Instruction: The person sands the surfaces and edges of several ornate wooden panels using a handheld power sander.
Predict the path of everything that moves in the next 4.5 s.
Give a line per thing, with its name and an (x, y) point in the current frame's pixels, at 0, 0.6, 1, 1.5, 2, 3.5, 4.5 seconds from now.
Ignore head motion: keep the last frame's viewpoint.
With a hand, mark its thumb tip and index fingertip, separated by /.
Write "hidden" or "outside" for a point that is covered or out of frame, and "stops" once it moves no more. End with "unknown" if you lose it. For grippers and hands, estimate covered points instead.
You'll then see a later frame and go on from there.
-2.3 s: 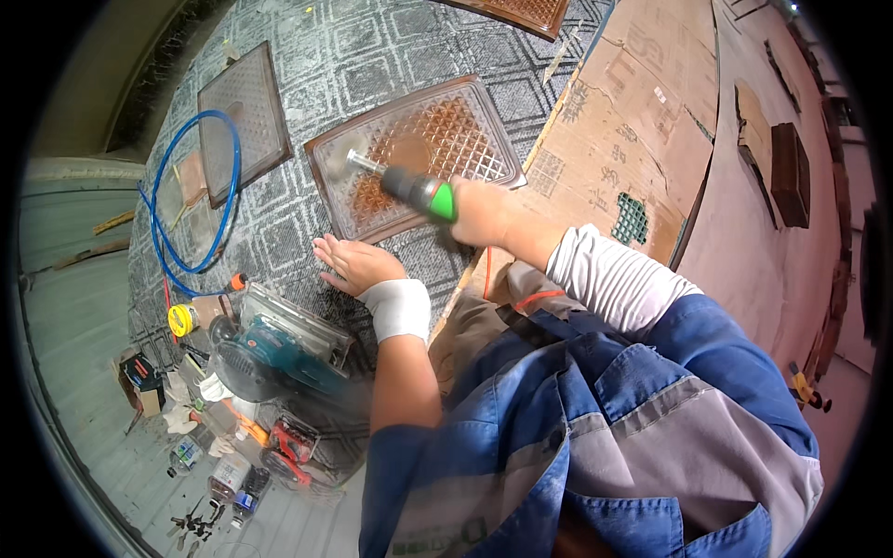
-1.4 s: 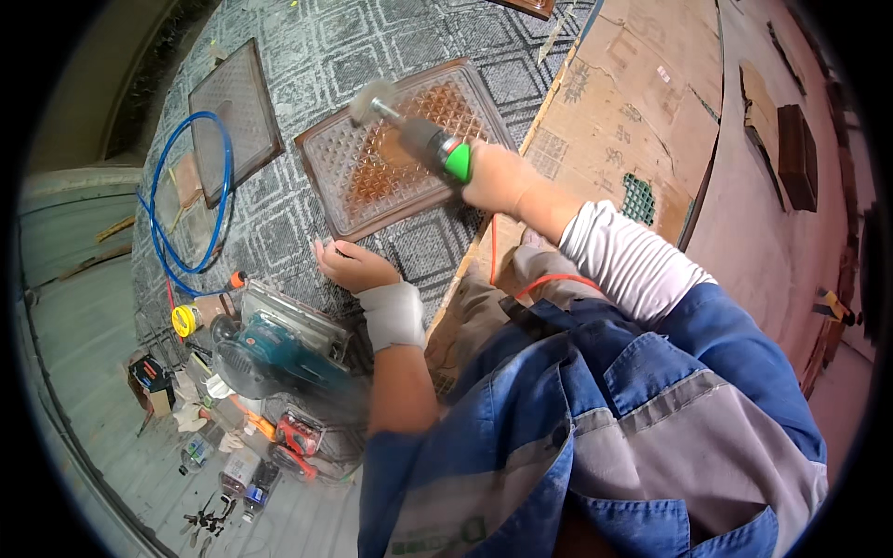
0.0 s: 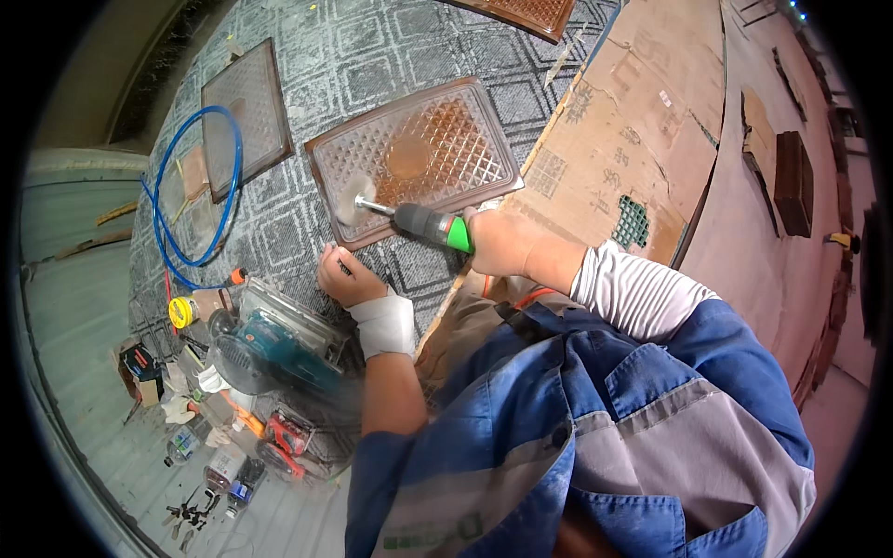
green and black drill sander: (433, 226) (441, 225) (445, 225) (452, 223) (442, 240) (473, 233) (466, 248)
right hand: (482, 244)/(478, 219) (482, 251)/(480, 225) (487, 247)/(485, 224) (491, 254)/(491, 231) (483, 275)/(481, 253) (512, 270)/(512, 247) (510, 272)/(508, 248)

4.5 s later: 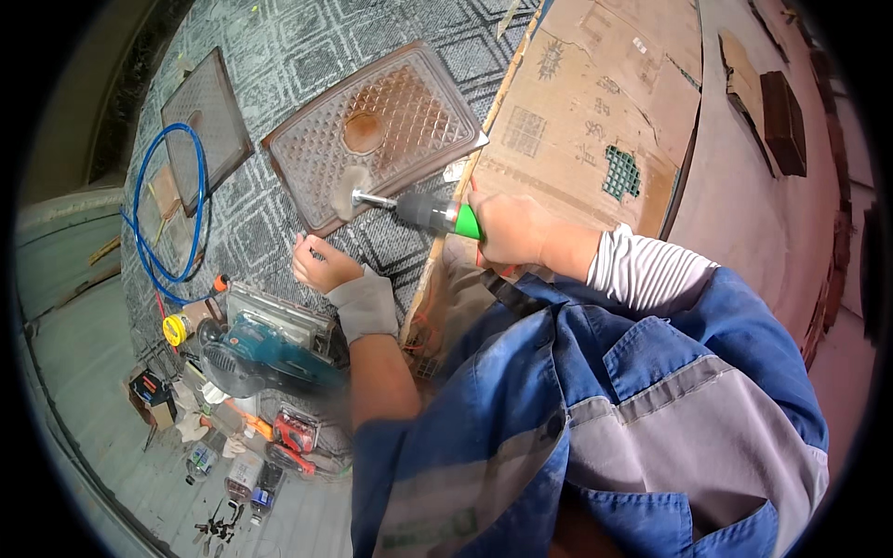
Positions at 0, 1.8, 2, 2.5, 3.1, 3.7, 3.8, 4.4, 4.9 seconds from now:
green and black drill sander: (438, 216) (418, 141) (427, 138) (433, 137) (444, 133) (459, 117) (465, 110) (467, 118) (465, 153)
left hand: (313, 235)/(308, 236) (341, 205)/(307, 198) unknown
right hand: (488, 234)/(483, 210) (463, 169)/(460, 148) (469, 162)/(471, 140) (477, 162)/(475, 135) (491, 160)/(488, 141) (503, 148)/(500, 128) (505, 149)/(501, 130) (512, 156)/(505, 140) (509, 168)/(503, 154)

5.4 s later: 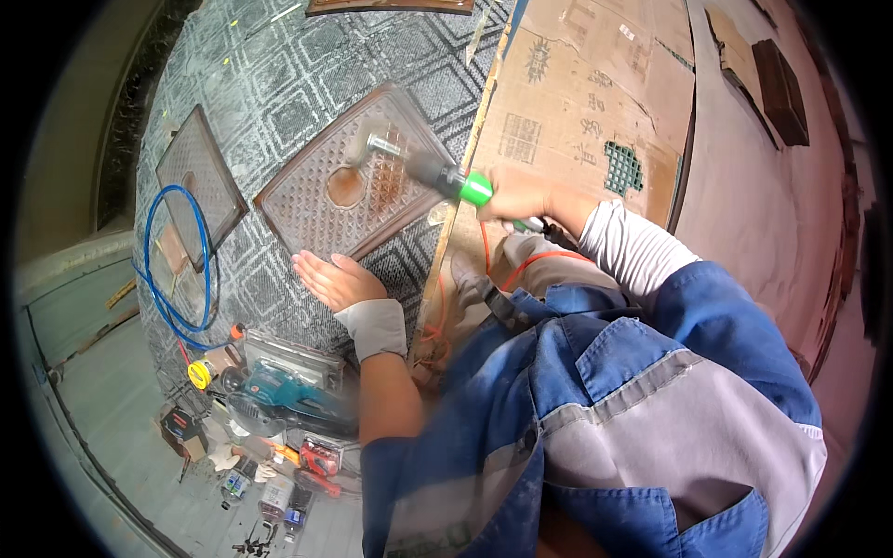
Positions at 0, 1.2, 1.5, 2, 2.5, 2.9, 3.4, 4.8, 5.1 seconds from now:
green and black drill sander: (448, 179) (451, 238) (447, 246) (456, 215) (468, 168) (473, 171) (477, 176) (507, 216) (484, 191)
carved wooden lattice panel: (347, 186) (347, 185) (346, 185) (345, 184) (342, 186) (341, 187) (342, 186) (343, 187) (344, 209)
left hand: (335, 255)/(304, 252) (322, 262)/(303, 251) (320, 262)/(303, 251) (326, 256)/(301, 247) (327, 255)/(301, 246) (326, 255)/(300, 246) (325, 254)/(298, 245) (305, 183)/(268, 168) (319, 233)/(292, 269)
right hand: (485, 220)/(485, 211) (492, 256)/(487, 247) (493, 264)/(489, 252) (498, 241)/(490, 232) (503, 227)/(502, 215) (508, 220)/(505, 213) (520, 215)/(512, 202) (542, 261)/(526, 243) (512, 239)/(506, 224)

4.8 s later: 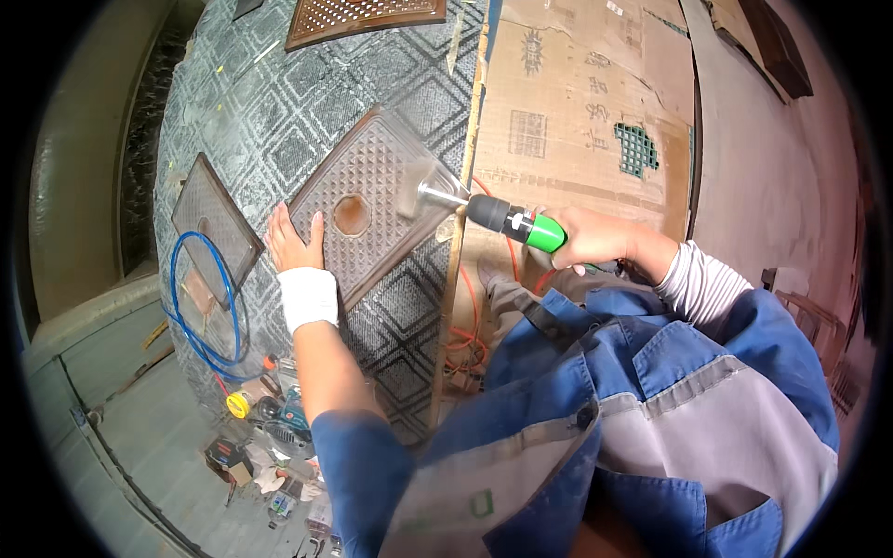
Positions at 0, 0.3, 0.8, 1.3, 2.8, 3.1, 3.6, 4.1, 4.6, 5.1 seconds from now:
green and black drill sander: (513, 222) (487, 200) (383, 242) (371, 190) (395, 171) (398, 221) (400, 158) (407, 192) (413, 214) (413, 249)
carved wooden lattice panel: (353, 213) (357, 234) (370, 212) stops
left hand: (314, 215)/(277, 205) (336, 261)/(315, 298) (385, 291)/(351, 281) (385, 290)/(352, 280) (385, 291)/(351, 281) (384, 291)/(348, 285) (385, 291)/(348, 289) stops
right hand: (554, 264)/(538, 247) (521, 246)/(515, 231) (420, 257)/(425, 247) (398, 229)/(406, 225) (429, 197)/(433, 179) (443, 227)/(439, 208) (441, 189)/(441, 172) (451, 210)/(446, 187) (460, 224)/(456, 201) (464, 250)/(456, 230)

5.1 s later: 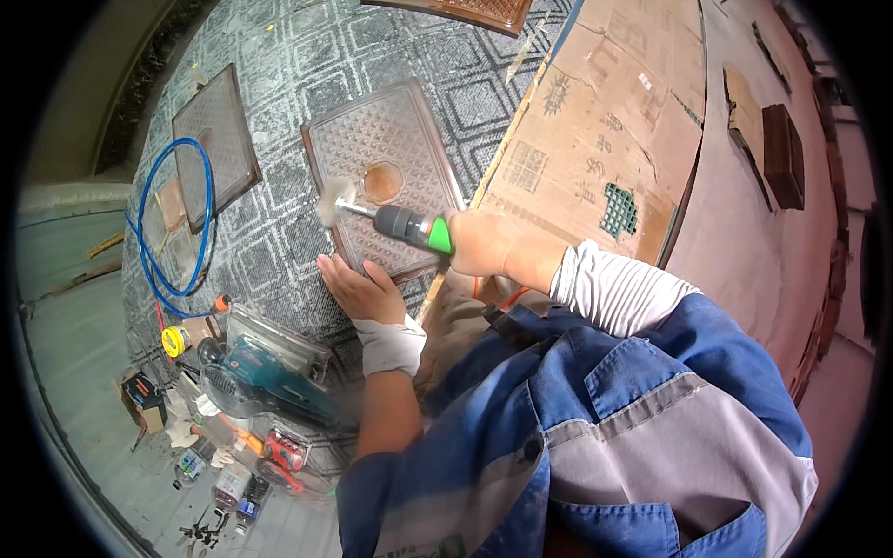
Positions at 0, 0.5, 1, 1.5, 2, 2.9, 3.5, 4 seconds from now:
green and black drill sander: (414, 229) (426, 208) (457, 149) (457, 183) (458, 185) (470, 200) (427, 228) (428, 273)
left hand: (367, 263)/(335, 254) (367, 262)/(336, 254) (367, 263)/(337, 254) (365, 263)/(336, 254) (365, 263)/(336, 253) (363, 261)/(336, 253) (353, 280)/(337, 271) (367, 290)/(356, 290)
right hand: (464, 243)/(461, 224) (465, 241)/(461, 219) (481, 203)/(486, 187) (501, 203)/(495, 190) (503, 198)/(498, 186) (516, 221)/(513, 206) (467, 265)/(464, 244) (473, 293)/(470, 272)

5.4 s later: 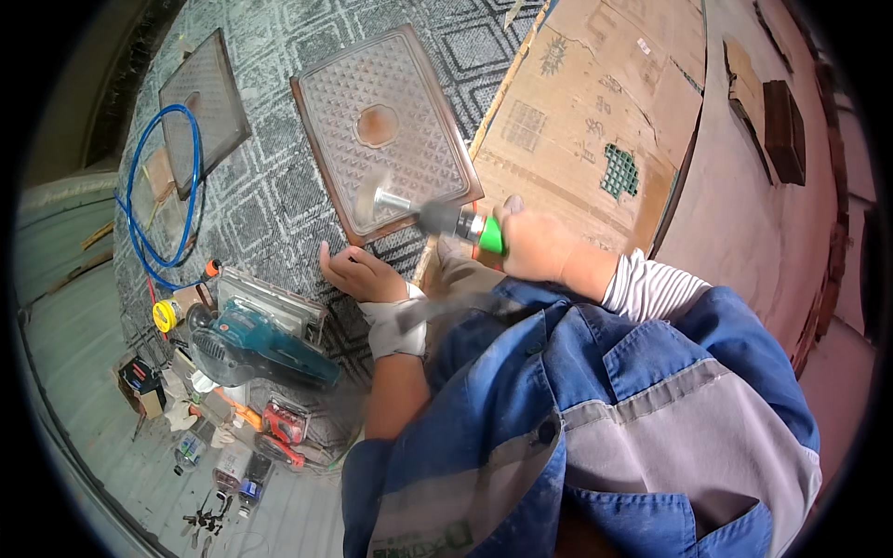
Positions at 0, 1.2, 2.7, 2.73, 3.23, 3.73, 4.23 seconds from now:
green and black drill sander: (463, 225) (482, 137) (491, 202) (491, 198) (498, 201) (509, 197) (517, 202)
left hand: (351, 248)/(352, 252) (360, 233)/(332, 219) (357, 236)/(329, 221) stops
right hand: (506, 249)/(507, 226) (522, 179)/(519, 161) (532, 219)/(532, 200) (532, 217)/(533, 199) (540, 229)/(540, 210) (548, 230)/(541, 205) (550, 241)/(547, 223)

